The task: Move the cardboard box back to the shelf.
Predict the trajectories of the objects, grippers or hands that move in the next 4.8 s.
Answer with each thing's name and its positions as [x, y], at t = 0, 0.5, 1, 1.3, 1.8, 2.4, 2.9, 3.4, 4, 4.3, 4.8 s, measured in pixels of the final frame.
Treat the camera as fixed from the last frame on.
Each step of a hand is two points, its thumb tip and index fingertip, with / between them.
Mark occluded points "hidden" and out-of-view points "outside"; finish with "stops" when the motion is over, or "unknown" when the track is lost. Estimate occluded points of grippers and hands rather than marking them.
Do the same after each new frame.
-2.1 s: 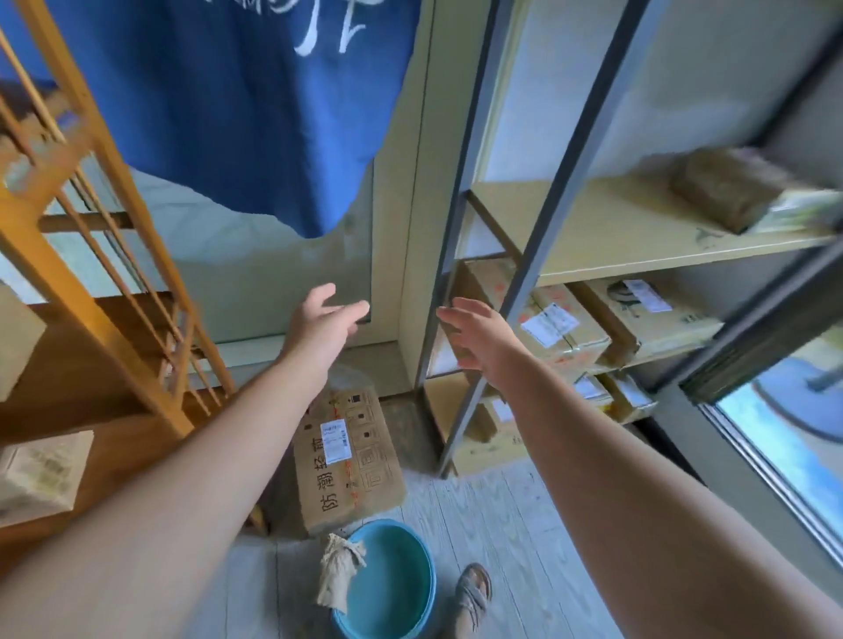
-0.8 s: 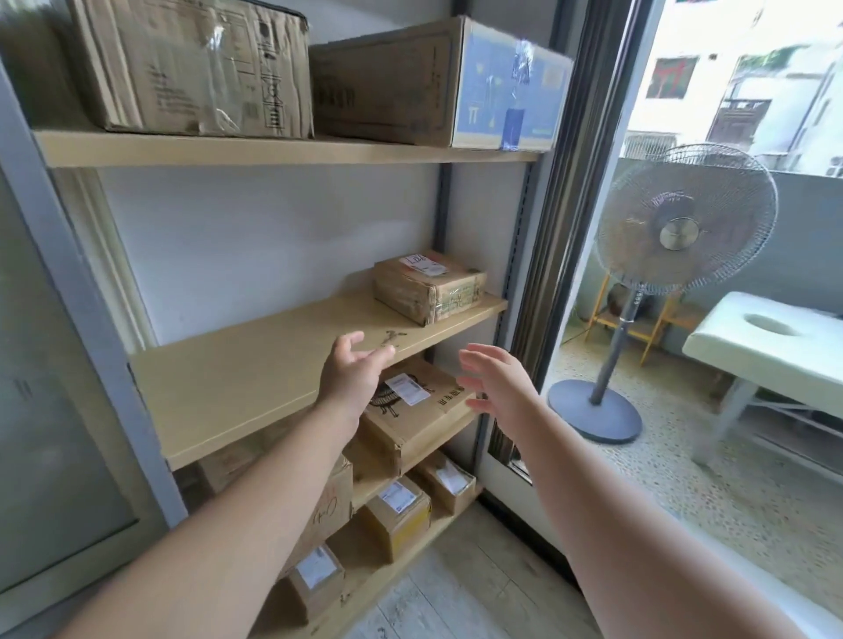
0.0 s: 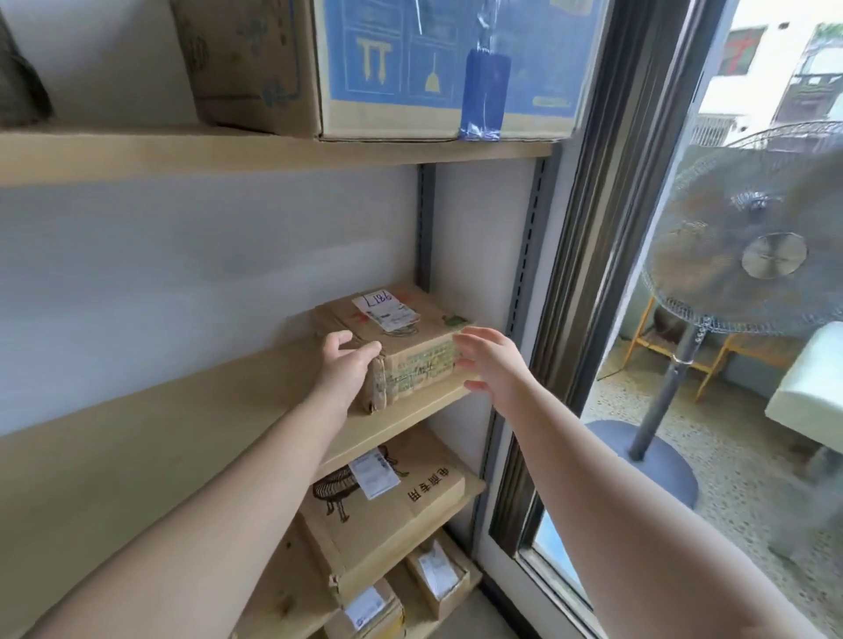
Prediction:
small cardboard box with red and green print and a 9817 label: [394, 340] [394, 340] [399, 338] [401, 341] [422, 355] [416, 351] [301, 435] outside outside outside outside
left hand: [377, 341]/[355, 332] [377, 329]/[348, 327] [374, 332]/[348, 352] [377, 339]/[355, 359] [394, 339]/[374, 367] [424, 345]/[371, 373] [271, 484]/[202, 488] outside unknown
right hand: [452, 336]/[457, 330] [467, 305]/[466, 300] [454, 315]/[454, 315] [451, 318]/[451, 320] [457, 322]/[464, 338] [462, 337]/[461, 327] [370, 416]/[373, 385] outside outside outside outside

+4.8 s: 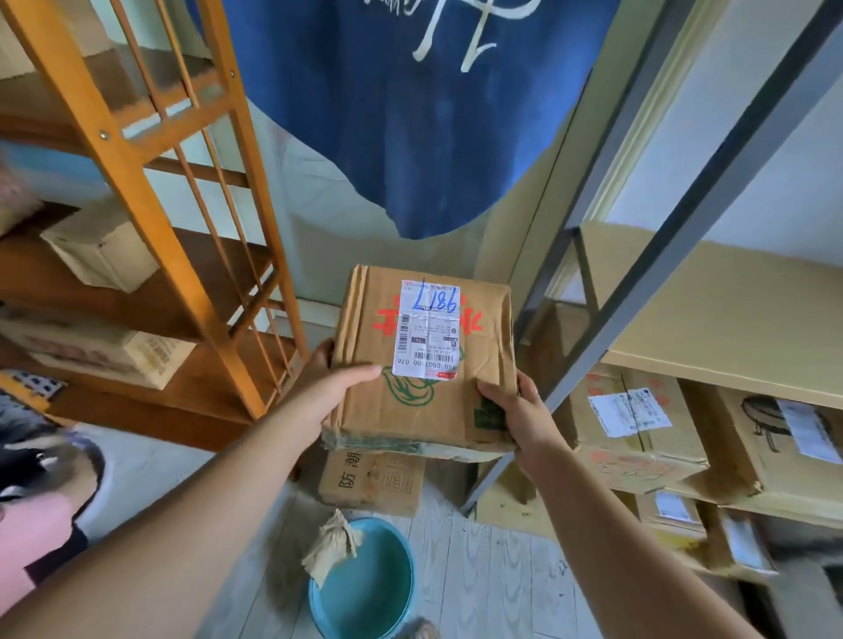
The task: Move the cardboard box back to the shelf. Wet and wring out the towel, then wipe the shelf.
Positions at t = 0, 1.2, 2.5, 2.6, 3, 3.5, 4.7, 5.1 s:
small cardboard box with red and green print and a 9817 label: [421, 361] [388, 418] [391, 428] stops
beige towel: [332, 547] [332, 547] [332, 547] [332, 547] [332, 547] [333, 544] [368, 572] [366, 587]
left hand: [383, 368]/[358, 345] [365, 415]/[351, 405] [362, 426]/[359, 428] [355, 436]/[353, 439] [327, 528]/[324, 530] [314, 550]/[309, 558] [363, 562]/[345, 547] [354, 583]/[344, 569]
right hand: [474, 382]/[495, 366] [410, 433]/[423, 427] [391, 439]/[408, 431] [388, 449]/[404, 443] [359, 529]/[370, 521] [343, 546]/[355, 536] [378, 578]/[388, 573] [368, 586]/[384, 586]

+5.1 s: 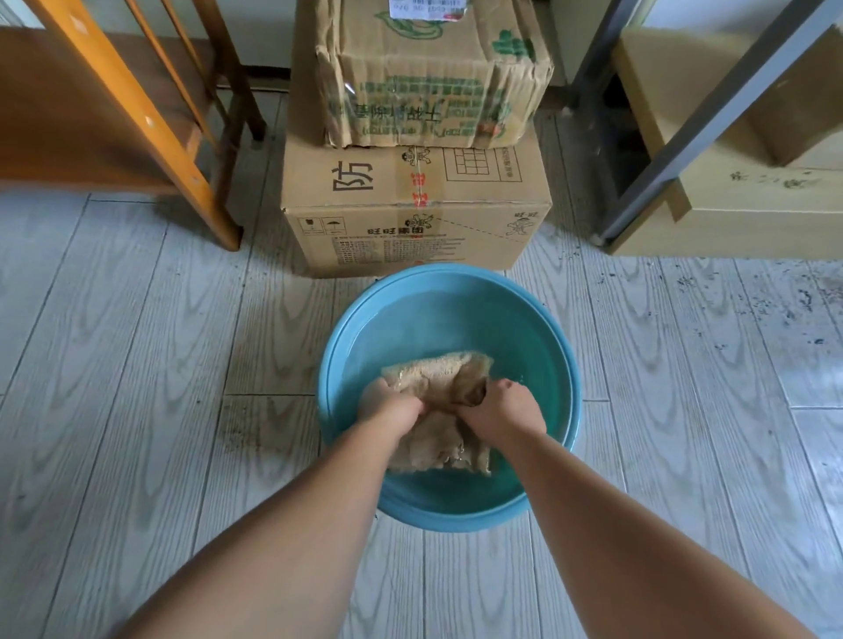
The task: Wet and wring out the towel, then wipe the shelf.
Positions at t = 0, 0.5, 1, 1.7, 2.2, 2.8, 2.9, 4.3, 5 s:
beige towel: [439, 408] [392, 359] [436, 395] [438, 404] [427, 447] [439, 400] [439, 411] [470, 356] [477, 348]
left hand: [421, 402]/[390, 386] [437, 333]/[459, 348] [430, 324]/[452, 355] [410, 360]/[404, 359] [410, 352]/[433, 352] [427, 364]/[406, 349] [419, 370]/[397, 350] [489, 381]/[445, 287] [501, 409]/[491, 392]
right hand: [454, 401]/[483, 396] [354, 375]/[383, 369] [448, 332]/[447, 354] [457, 388]/[463, 358] [403, 353]/[413, 350] [459, 381]/[469, 355] [464, 395]/[472, 367] [463, 309]/[449, 322] [471, 287]/[472, 253]

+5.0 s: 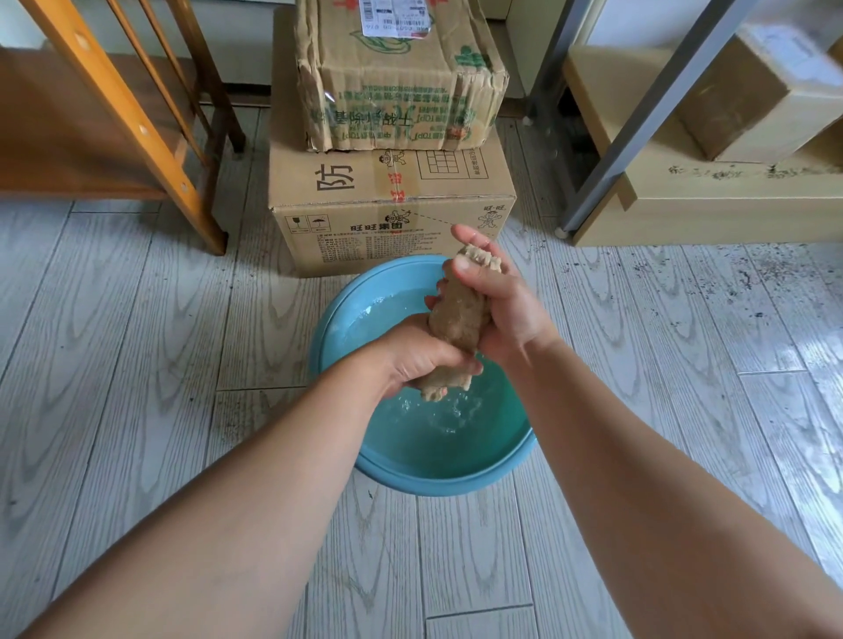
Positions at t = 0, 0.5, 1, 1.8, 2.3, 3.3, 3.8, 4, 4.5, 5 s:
beige towel: [457, 320] [451, 320] [454, 319] [465, 339] [453, 340] outside hidden hidden hidden hidden
left hand: [481, 375]/[472, 361] [453, 352]/[450, 356] [473, 362]/[465, 352] [462, 345]/[455, 359] [457, 352]/[450, 370] outside unknown
right hand: [449, 264]/[447, 235] [437, 295]/[460, 282] [435, 274]/[465, 270] [469, 249]/[478, 285] [448, 251]/[462, 281] outside unknown

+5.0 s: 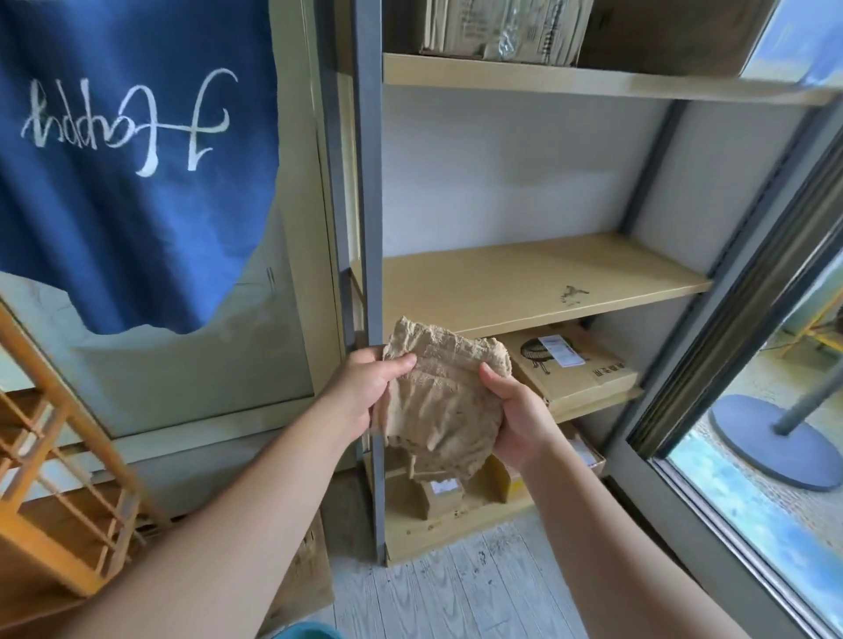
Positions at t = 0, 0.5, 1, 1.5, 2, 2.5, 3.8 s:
beige towel: [443, 398] [488, 293] [439, 303] [419, 289] [390, 272] [380, 269] [408, 275]
left hand: [427, 351]/[413, 352] [432, 283]/[440, 284] [407, 295]/[394, 288] [399, 295]/[387, 298] [397, 301]/[379, 291] [397, 301]/[380, 290] [408, 297]/[385, 299]
right hand: [478, 366]/[449, 366] [504, 267]/[493, 268] [449, 298]/[433, 285] [416, 294]/[397, 283] [383, 274]/[370, 264] [371, 278]/[362, 264] [396, 278]/[387, 266]

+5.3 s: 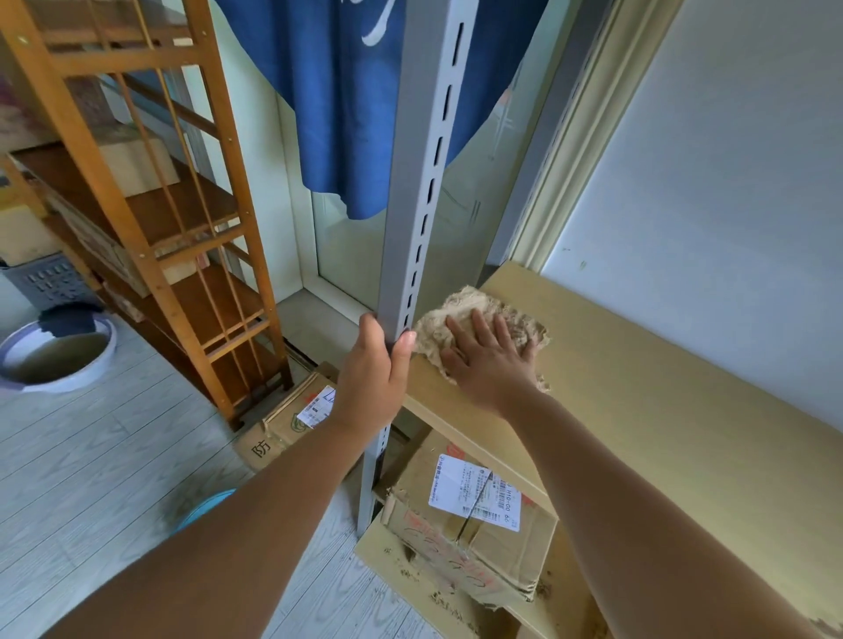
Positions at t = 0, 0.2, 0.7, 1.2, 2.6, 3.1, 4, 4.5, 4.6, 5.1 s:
beige towel: [477, 337] [468, 364] [455, 366] [625, 433] [675, 400] [752, 408] [726, 433] outside outside [699, 407]
left hand: [408, 327]/[392, 333] [407, 329]/[390, 332] [405, 326]/[384, 335] [409, 329]/[388, 338] [607, 408]/[583, 369] [614, 412]/[586, 372] [609, 416]/[585, 376] [655, 434]/[619, 388] [646, 432]/[618, 387] [612, 423]/[600, 383]
right hand: [443, 347]/[447, 311] [437, 387]/[434, 344] [429, 381]/[422, 343] [594, 436]/[609, 401] [650, 401]/[650, 369] [736, 403]/[735, 377] [697, 425]/[712, 399] outside outside [693, 423]/[689, 405]

